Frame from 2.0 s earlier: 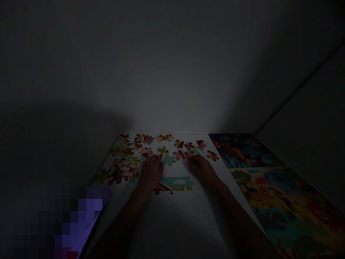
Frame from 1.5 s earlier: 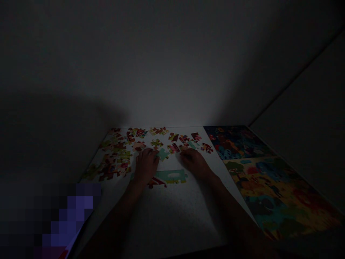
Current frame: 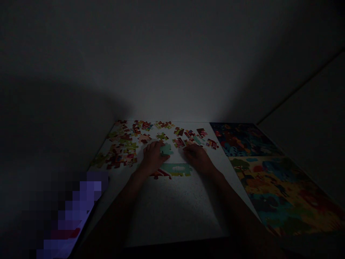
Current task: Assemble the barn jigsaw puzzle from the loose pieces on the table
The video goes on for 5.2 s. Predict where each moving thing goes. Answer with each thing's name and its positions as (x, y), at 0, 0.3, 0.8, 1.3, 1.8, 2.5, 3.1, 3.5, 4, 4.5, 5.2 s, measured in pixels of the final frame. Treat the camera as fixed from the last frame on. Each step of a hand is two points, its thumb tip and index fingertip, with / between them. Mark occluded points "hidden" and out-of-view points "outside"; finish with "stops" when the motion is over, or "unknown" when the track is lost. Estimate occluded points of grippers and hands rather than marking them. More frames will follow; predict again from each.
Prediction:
teal sky puzzle piece: (167, 150) (170, 150) (174, 152) (178, 155) (180, 155) (183, 155) (184, 155) (186, 157) (192, 163) (192, 167) (191, 167)
left hand: (166, 156)/(164, 146) (167, 156)/(169, 145) (169, 156)/(175, 146) (174, 157)/(180, 148) (175, 157)/(181, 149) (173, 157)/(179, 147) (179, 168)/(180, 165) (182, 177)/(182, 164) (180, 173)/(180, 163) (180, 173)/(180, 163) (182, 174)/(184, 163)
right hand: (186, 152)/(183, 152) (185, 152)/(182, 151) (184, 152)/(183, 148) (182, 154)/(180, 146) (182, 154)/(180, 152) (186, 154)/(184, 151) (189, 154)/(186, 150) (191, 155)/(189, 153) (195, 160)/(192, 158) (194, 163)/(191, 162) (194, 163)/(192, 162)

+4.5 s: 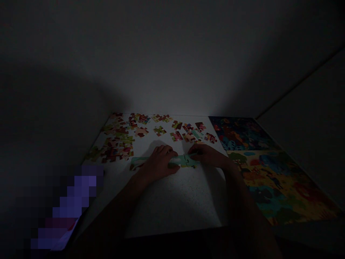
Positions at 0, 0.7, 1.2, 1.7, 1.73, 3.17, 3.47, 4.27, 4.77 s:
yellow and pink puzzle piece: (188, 137) (188, 137) (188, 137) (188, 137) (188, 137) (200, 149) (197, 145) stops
left hand: (177, 166)/(177, 157) (180, 168)/(181, 157) (183, 168)/(186, 158) (183, 167)/(186, 159) (183, 167)/(186, 159) (163, 163)/(166, 155) (149, 172)/(152, 163) stops
right hand: (192, 157)/(189, 155) (191, 157)/(189, 155) (191, 157)/(189, 156) (191, 157)/(190, 157) (191, 157)/(190, 157) (194, 163)/(193, 157) (207, 166)/(201, 159) (208, 131)/(204, 127) (197, 135)/(200, 127)

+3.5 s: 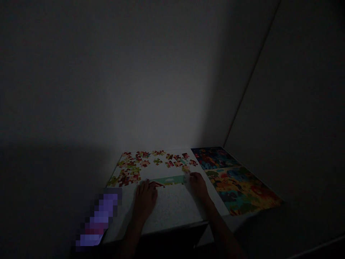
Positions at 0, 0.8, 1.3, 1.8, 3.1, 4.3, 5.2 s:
yellow and pink puzzle piece: (185, 169) (185, 169) (185, 169) (185, 169) (183, 166) (175, 163) (175, 163)
pink and dark red puzzle piece: (169, 164) (169, 164) (169, 164) (169, 164) (169, 164) (161, 163) (160, 163)
left hand: (153, 191)/(155, 184) (153, 192)/(154, 186) (154, 190)/(153, 185) (157, 190)/(157, 184) (182, 172)/(184, 169) (173, 170)/(174, 166) (186, 184)/(185, 175)
right hand: (191, 179)/(187, 176) (191, 158)/(189, 156) (184, 162)/(186, 157) (184, 163)/(186, 157) (189, 157)/(192, 156) (186, 161)/(190, 159) (185, 164)/(186, 163)

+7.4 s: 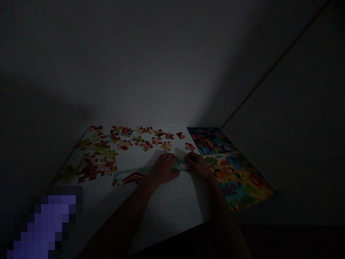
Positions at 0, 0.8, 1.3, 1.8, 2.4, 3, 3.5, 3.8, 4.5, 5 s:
left hand: (177, 171)/(180, 161) (178, 171)/(179, 162) (178, 171)/(180, 162) (179, 171)/(180, 162) (178, 171)/(180, 162) (178, 170)/(180, 162) (178, 170)/(180, 162) (178, 167)/(180, 160) (117, 182)/(126, 169) (112, 190)/(117, 177)
right hand: (186, 161)/(186, 160) (184, 162)/(184, 160) (184, 163)/(184, 160) (184, 163)/(183, 160) (184, 163)/(183, 161) (182, 165)/(181, 162) (182, 163)/(182, 160) (189, 154)/(188, 155) (191, 157)/(188, 158) (186, 170)/(183, 164)

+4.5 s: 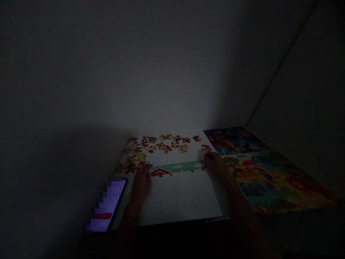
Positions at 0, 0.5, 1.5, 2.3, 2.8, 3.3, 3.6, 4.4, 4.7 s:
left hand: (146, 174)/(152, 165) (143, 179)/(146, 171) (152, 180)/(154, 173) (155, 179)/(156, 170) (156, 177)/(157, 168) (154, 178)/(152, 167) stops
right hand: (205, 156)/(203, 158) (201, 168)/(200, 163) (207, 167)/(203, 162) (198, 166)/(201, 159) (198, 164)/(200, 157) (200, 160)/(202, 156) (208, 144)/(208, 145) (202, 146)/(206, 145) (200, 147)/(203, 145)

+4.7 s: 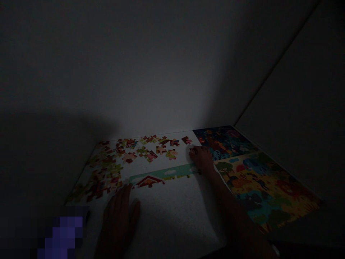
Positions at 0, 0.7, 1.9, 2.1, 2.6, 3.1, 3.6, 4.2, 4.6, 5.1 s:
red barn piece with white markings: (193, 150) (189, 152) (189, 151) (189, 151) (187, 152) (186, 152) (186, 153) (179, 157) (175, 160) (174, 163)
right hand: (192, 152)/(194, 148) (189, 153)/(191, 145) (191, 156)/(193, 151) (190, 155)/(193, 151) (189, 155)/(191, 150) (187, 155)/(191, 151) (188, 154)/(189, 151) (183, 157)/(185, 156) (180, 161)/(182, 159) (178, 162)/(181, 161)

